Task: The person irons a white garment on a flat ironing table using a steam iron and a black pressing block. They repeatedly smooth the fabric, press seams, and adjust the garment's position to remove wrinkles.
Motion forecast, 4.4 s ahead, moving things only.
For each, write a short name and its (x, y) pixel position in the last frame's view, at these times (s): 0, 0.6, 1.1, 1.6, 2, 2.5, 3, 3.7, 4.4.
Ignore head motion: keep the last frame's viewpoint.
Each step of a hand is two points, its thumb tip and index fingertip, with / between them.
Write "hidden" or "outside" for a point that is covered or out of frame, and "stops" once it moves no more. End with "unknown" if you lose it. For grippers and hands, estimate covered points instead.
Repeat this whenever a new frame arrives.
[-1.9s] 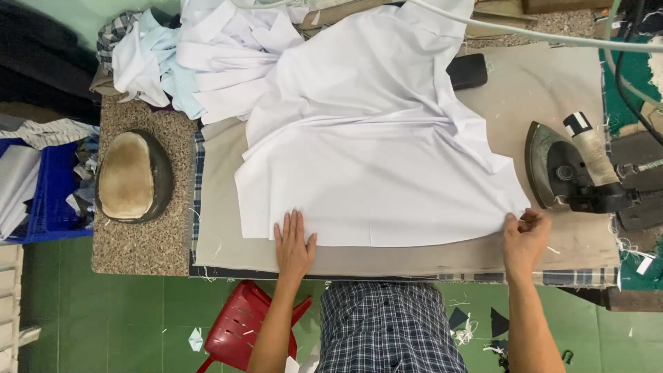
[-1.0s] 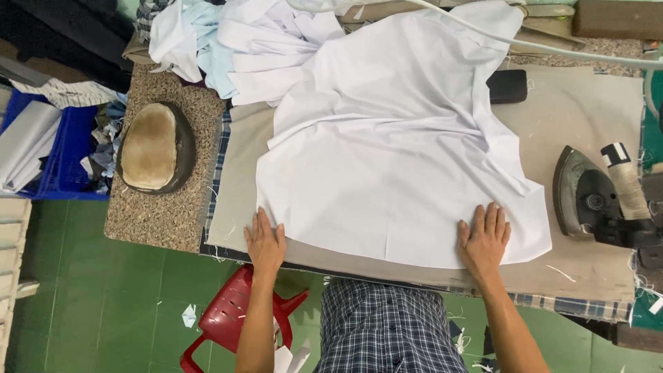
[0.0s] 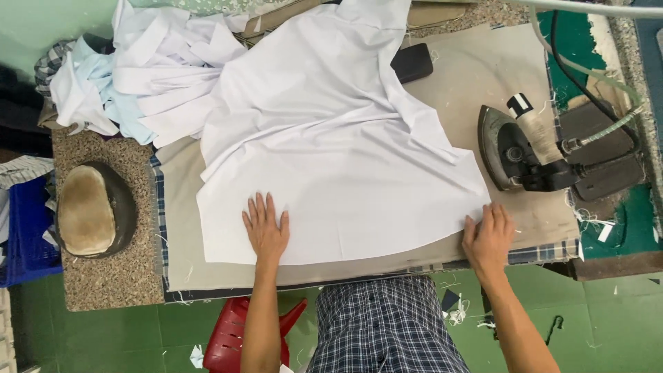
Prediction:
white garment: (331, 140) (331, 140) (317, 139) (320, 138) (328, 137) stops
steam iron: (525, 151) (525, 151) (534, 179) (543, 194) (548, 178) (541, 184) (444, 202) (220, 257) (239, 263)
left hand: (286, 213)/(269, 195) (287, 208)/(270, 193) (426, 129)/(428, 131) (433, 134)/(440, 130) (455, 131)/(467, 103) (485, 262)/(483, 230) (305, 212)/(285, 196) (173, 287)/(151, 290) (199, 280)/(180, 271)
right hand: (467, 217)/(484, 205) (534, 173)/(544, 166) (529, 165)/(549, 150) (539, 177)/(563, 162) (540, 162)/(576, 142) (542, 173)/(559, 161) (429, 198)/(439, 171) (199, 268)/(209, 247) (212, 273)/(230, 253)

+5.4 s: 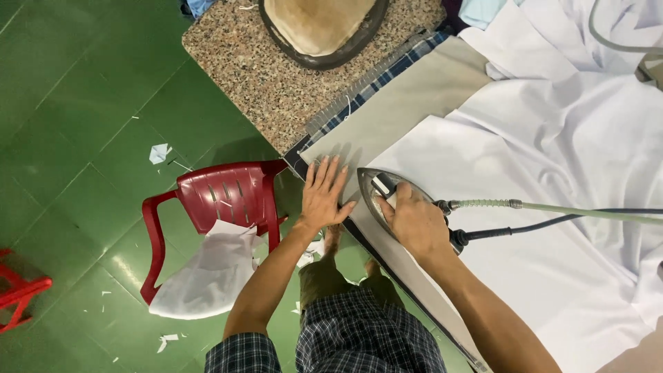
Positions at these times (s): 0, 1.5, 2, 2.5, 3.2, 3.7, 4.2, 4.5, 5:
white garment: (544, 192) (544, 192) (551, 220) (548, 208) stops
steam iron: (404, 209) (513, 329) (547, 322) (517, 303) (547, 319) (423, 197) (417, 145) (466, 194) (570, 308)
black pressing block: outside outside outside outside (437, 233) (358, 224) (377, 195) (401, 192) (510, 227)
left hand: (357, 201)/(350, 166) (436, 224)/(444, 192) outside outside (420, 217)/(451, 207) (364, 238)/(364, 212) (372, 212)/(386, 189) (396, 206)/(409, 185) (502, 237)/(523, 219)
right hand: (378, 202)/(403, 194) (478, 313)/(495, 311) (525, 311)/(533, 314) (509, 297)/(508, 306) (519, 316)/(537, 298) (391, 195)/(408, 178) (387, 131)/(406, 129) (448, 167)/(464, 177) (583, 280)/(577, 294)

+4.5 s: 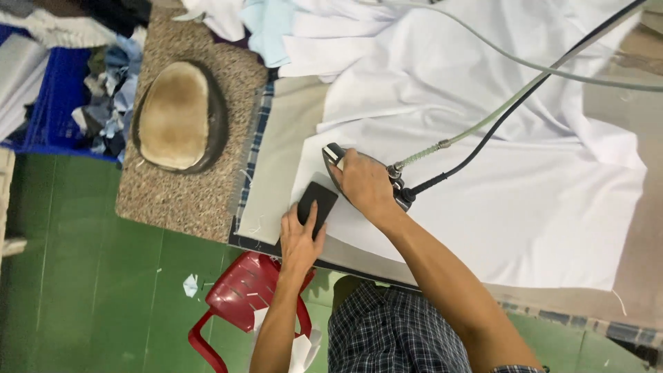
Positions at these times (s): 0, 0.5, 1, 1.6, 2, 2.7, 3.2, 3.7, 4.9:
steam iron: (363, 178) (515, 209) (574, 222) (567, 223) (454, 219) (383, 248) (482, 272) (499, 282) (577, 297)
black pressing block: (312, 212) (412, 177) (423, 184) (325, 191) (314, 205) (301, 210) (371, 242) (380, 247) (380, 247)
left hand: (323, 223)/(316, 202) (427, 187)/(427, 164) (439, 197)/(437, 172) (345, 196)/(326, 176) (330, 215)/(318, 193) (304, 236)/(323, 202) (380, 278)/(392, 247) (596, 309)/(562, 286) outside/(656, 305)
right hand: (333, 169)/(351, 168) (503, 181)/(515, 193) (556, 235)/(592, 211) (568, 195)/(570, 206) (430, 214)/(444, 189) (355, 265)/(368, 249) (454, 291)/(462, 272) (475, 306)/(468, 279) (551, 322)/(553, 300)

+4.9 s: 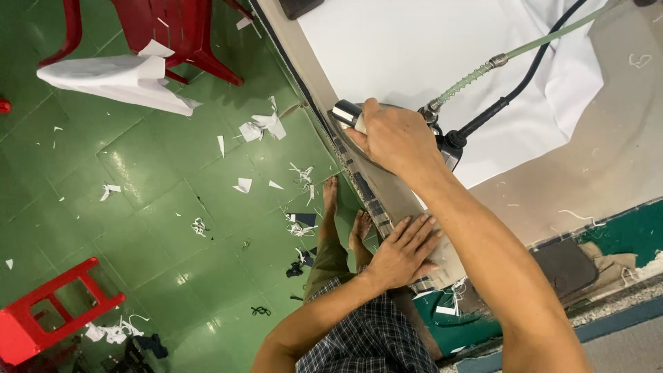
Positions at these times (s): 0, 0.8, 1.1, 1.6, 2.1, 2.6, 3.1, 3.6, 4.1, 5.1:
steam iron: (396, 137) (431, 196) (430, 195) (415, 130) (503, 123) (530, 107) outside outside outside (515, 156)
black pressing block: (298, 5) (298, 5) (298, 5) outside (388, 160) (385, 56) outside outside outside (441, 39)
left hand: (440, 268)/(443, 231) outside (315, 238)/(331, 204) outside (382, 181)/(422, 171) (394, 74)/(422, 50) outside outside outside (442, 58)/(472, 28)
right hand: (352, 134)/(374, 128) (391, 189)/(416, 185) (391, 191)/(416, 187) (395, 94)/(408, 117) (508, 86)/(514, 113) (525, 74)/(537, 99) outside outside outside (545, 124)/(538, 159)

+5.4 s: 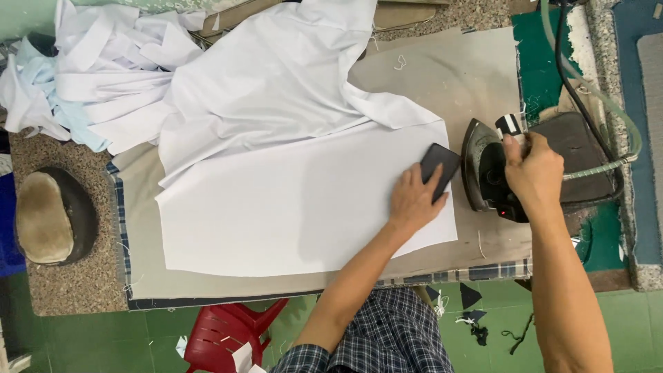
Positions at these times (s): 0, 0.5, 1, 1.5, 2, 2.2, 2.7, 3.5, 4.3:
steam iron: (502, 171) (497, 176) (378, 198) (165, 272) (129, 258) (123, 252) (133, 229) (315, 210) (438, 227)
black pressing block: (432, 176) (261, 206) (178, 258) (139, 346) (172, 296) (176, 281) (177, 278) (227, 205) (338, 229)
left hand: (448, 193)/(439, 164) (275, 211)/(261, 193) (196, 258)/(174, 247) (157, 340)/(130, 341) (188, 302)/(173, 286) (188, 288)/(180, 274) (191, 286)/(183, 270) (243, 211)/(231, 195) (348, 244)/(349, 224)
right hand: (510, 139)/(525, 139) (504, 186)/(523, 146) (360, 190)/(375, 161) (150, 289)/(155, 267) (116, 275)/(122, 259) (106, 273)/(114, 255) (111, 245)/(122, 228) (289, 191)/(310, 196) (423, 207)/(447, 212)

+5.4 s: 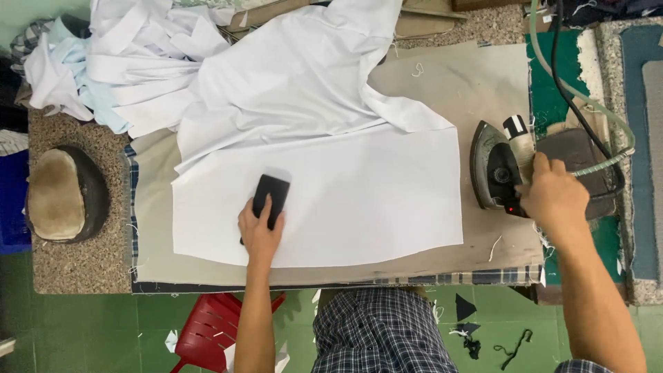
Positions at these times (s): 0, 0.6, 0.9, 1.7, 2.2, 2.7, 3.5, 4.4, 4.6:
steam iron: (510, 171) (389, 181) (298, 203) (452, 182) (504, 161) (505, 164) (508, 168) (508, 159) (501, 163)
black pressing block: (266, 207) (216, 211) (200, 214) (359, 206) (364, 167) (210, 216) (137, 229) stops
left hand: (283, 213)/(271, 195) (233, 213)/(217, 197) (218, 216)/(200, 203) (367, 223)/(378, 206) (374, 183)/(378, 163) (223, 227)/(211, 208) (190, 227)/(166, 210) (454, 289)/(467, 266) (416, 256)/(415, 240)
right hand: (515, 184)/(540, 156) (365, 175)/(379, 152) (262, 206)/(274, 189) (442, 156)/(463, 161) (503, 149)/(530, 131) unknown

